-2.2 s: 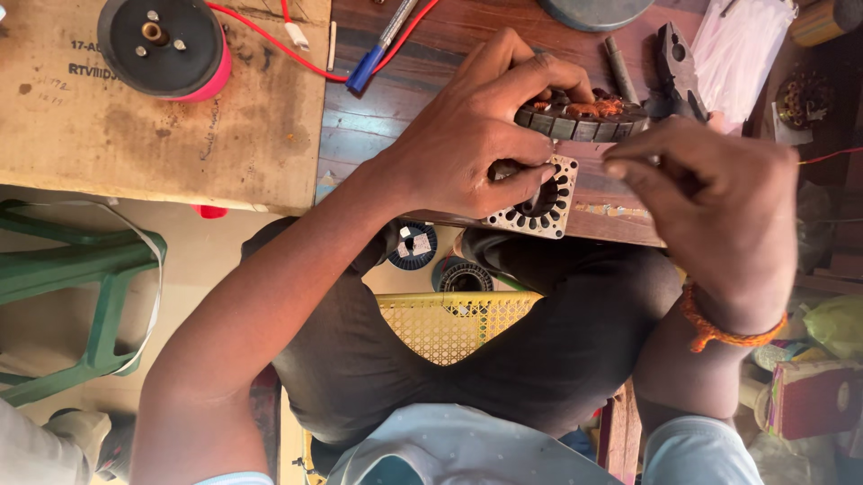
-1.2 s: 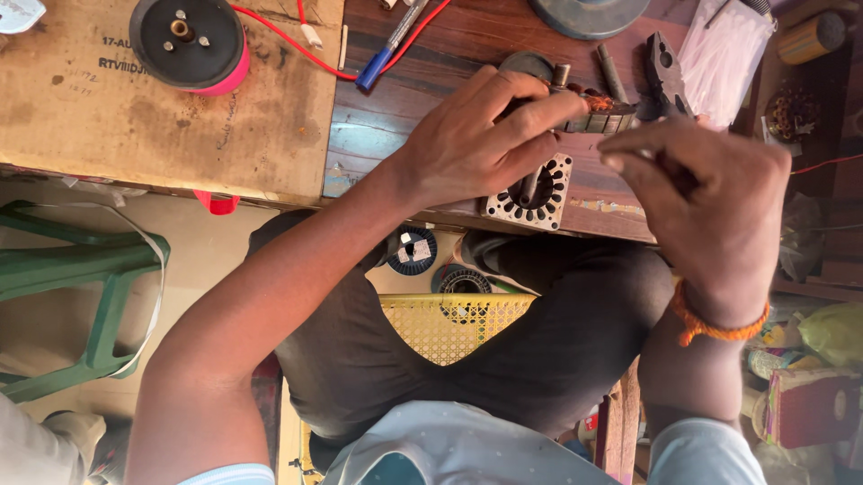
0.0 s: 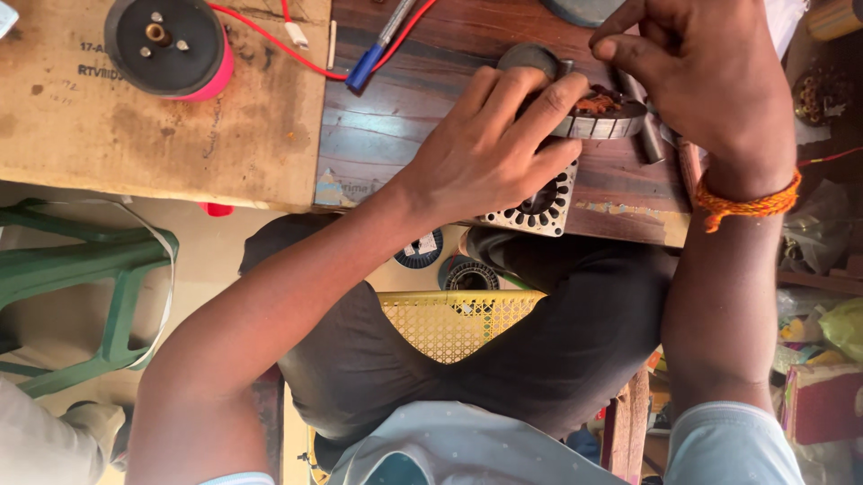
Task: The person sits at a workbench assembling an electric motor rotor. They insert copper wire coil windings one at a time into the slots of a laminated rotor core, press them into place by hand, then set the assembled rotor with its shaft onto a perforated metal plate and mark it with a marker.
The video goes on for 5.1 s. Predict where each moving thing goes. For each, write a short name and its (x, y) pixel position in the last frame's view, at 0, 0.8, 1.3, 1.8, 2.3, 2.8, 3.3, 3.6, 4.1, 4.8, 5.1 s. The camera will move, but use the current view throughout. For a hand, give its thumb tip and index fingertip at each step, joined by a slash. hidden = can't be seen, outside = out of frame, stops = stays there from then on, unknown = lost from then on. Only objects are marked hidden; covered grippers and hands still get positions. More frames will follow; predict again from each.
round laminated rotor core with copper windings and shaft: (583, 116) (578, 111) (587, 102) (584, 100) (589, 101) (569, 94) (588, 104) (579, 107) (591, 109) (583, 96) (565, 96)
left hand: (548, 146)/(542, 133) (538, 174)/(531, 163) (546, 175)/(539, 151) (560, 141)/(574, 138) (559, 122)/(580, 99) (566, 132)/(577, 106) (536, 158)/(538, 140) (546, 159)/(547, 156) (536, 180)/(564, 151) (559, 139)/(585, 105) (554, 139)/(581, 107)
right hand: (601, 50)/(602, 42) (638, 133)/(642, 115) (577, 159)/(574, 148) (572, 203)/(562, 190) (638, 161)/(645, 152) (618, 61)/(617, 57) (645, 41)/(659, 33) (640, 119)/(657, 103) (585, 161)/(594, 171) (630, 148)/(635, 143) (603, 65)/(615, 61)

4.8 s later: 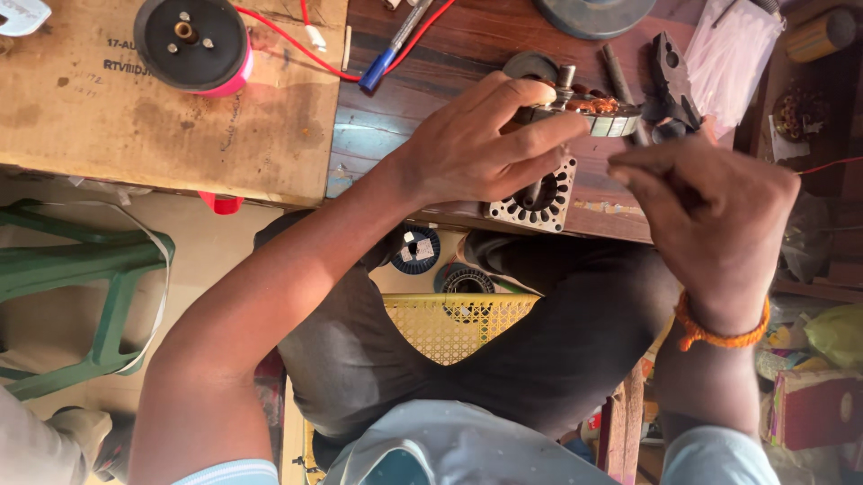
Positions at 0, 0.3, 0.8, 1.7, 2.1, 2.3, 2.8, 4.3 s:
left hand: (553, 151)/(577, 119) (548, 150)/(573, 121) (539, 155)/(521, 147) (541, 182)/(526, 169) (555, 169)/(584, 139) (549, 153)/(552, 146) (546, 149)/(543, 148) (563, 187)/(585, 114)
right hand: (619, 160)/(624, 156) (594, 83)/(605, 79) (609, 52)/(617, 50) (567, 167)/(569, 155) (550, 209)/(553, 198) (582, 198)/(583, 185) (586, 92)/(601, 83) (625, 59)/(638, 54)

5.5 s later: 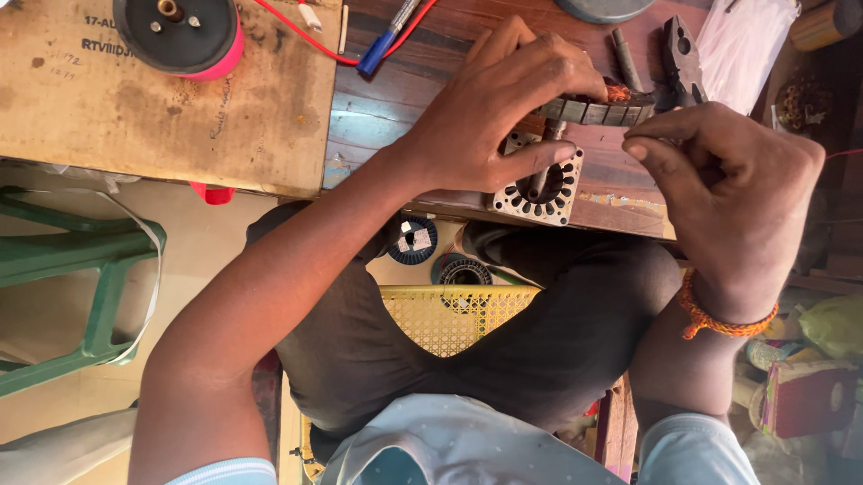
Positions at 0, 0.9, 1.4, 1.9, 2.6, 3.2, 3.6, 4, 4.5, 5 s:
left hand: (569, 156)/(589, 97) (554, 137)/(572, 133) (561, 135)/(576, 123) (571, 164)/(605, 127) (589, 139)/(616, 59) (577, 139)/(626, 57) (574, 146)/(618, 69) (585, 139)/(606, 74) (578, 134)/(592, 69) (579, 132)/(580, 72)
right hand: (638, 138)/(649, 127) (572, 205)/(561, 193) (610, 138)/(617, 132) (636, 98)/(635, 92) (616, 98)/(629, 94) (603, 64)/(612, 66) (632, 66)/(633, 58) (627, 46)/(640, 38) (674, 119)/(686, 106) (585, 160)/(582, 153)

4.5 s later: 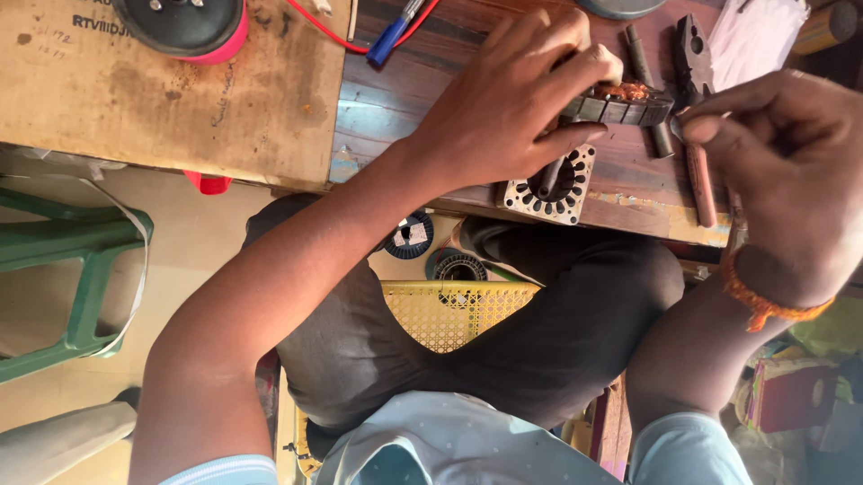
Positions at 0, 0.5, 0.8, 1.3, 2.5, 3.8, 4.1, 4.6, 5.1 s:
round laminated rotor core with copper windings and shaft: (607, 104) (599, 102) (603, 103) (602, 99) (584, 110) (595, 107) (596, 103) stops
left hand: (589, 133)/(608, 67) (591, 131)/(597, 69) (558, 122)/(611, 129) (562, 126)/(555, 121) (562, 138)/(587, 104) (553, 167)/(536, 167) (540, 96)/(551, 117) (573, 146)/(594, 132) (557, 134)/(555, 117)
right hand: (688, 121)/(700, 108) (597, 159)/(595, 152) (581, 166)/(584, 161) (594, 185)/(592, 172) (627, 98)/(642, 94) (626, 145)/(647, 137) (592, 152)/(592, 147) (594, 183)/(590, 177) (639, 161)/(649, 159)

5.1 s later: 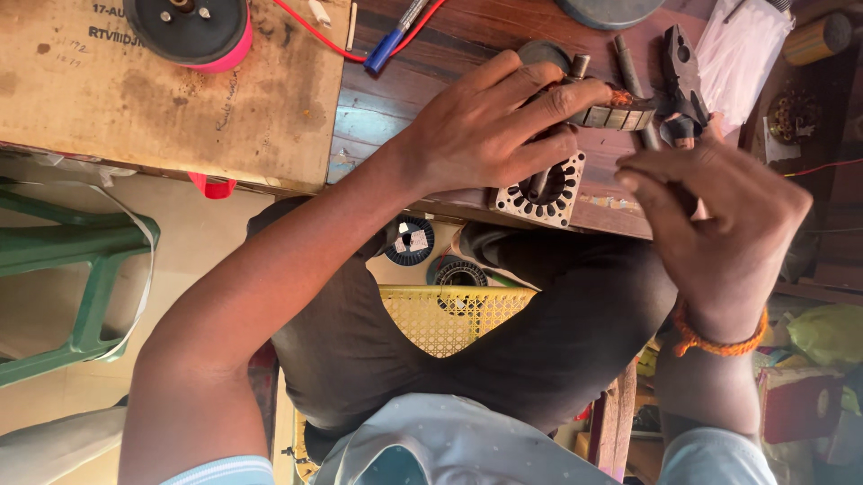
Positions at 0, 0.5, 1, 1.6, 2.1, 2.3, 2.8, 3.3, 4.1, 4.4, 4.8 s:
left hand: (550, 140)/(549, 123) (560, 138)/(563, 124) (548, 137)/(547, 132) (541, 160)/(541, 147) (541, 168)/(537, 159) (544, 170)/(530, 161) (551, 164)/(571, 149) (554, 135)/(572, 135) (564, 140)/(565, 122) (551, 139)/(521, 132) (545, 160)/(555, 146)
right hand: (629, 165)/(638, 162) (628, 94)/(642, 100) (656, 84)/(649, 75) (680, 99)/(691, 105) (625, 176)/(626, 174) (582, 199)/(569, 190) (558, 219)/(545, 203) (574, 236)/(562, 218) (634, 76)/(639, 74) (646, 40)/(654, 45) (664, 115)/(675, 103)

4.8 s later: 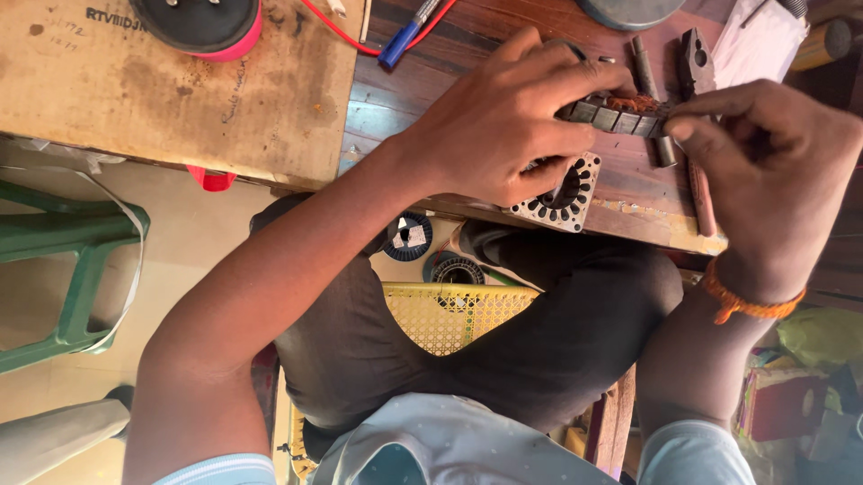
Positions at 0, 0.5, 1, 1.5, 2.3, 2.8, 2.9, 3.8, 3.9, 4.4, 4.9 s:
round laminated rotor core with copper windings and shaft: (614, 115) (611, 117) (609, 115) (606, 111) (598, 117) (600, 127) (602, 126) (606, 121) (606, 121) (605, 119) (606, 114)
left hand: (558, 162)/(570, 149) (551, 165)/(548, 163) (555, 178)/(549, 166) (565, 141)/(576, 134) (568, 152)/(578, 140) (569, 157)/(573, 144) (571, 157)/(574, 137) (558, 167)/(622, 73) (561, 156)/(617, 59) (566, 155)/(612, 90) (569, 151)/(580, 140)
right hand: (683, 121)/(695, 110) (657, 148)/(671, 147) (607, 177)/(613, 173) (611, 200)/(622, 186) (632, 106)/(649, 106) (630, 104)/(634, 98) (631, 106)/(635, 100) (673, 107)/(682, 97) (677, 131)/(684, 121) (587, 188)/(583, 180) (605, 217)/(608, 197)

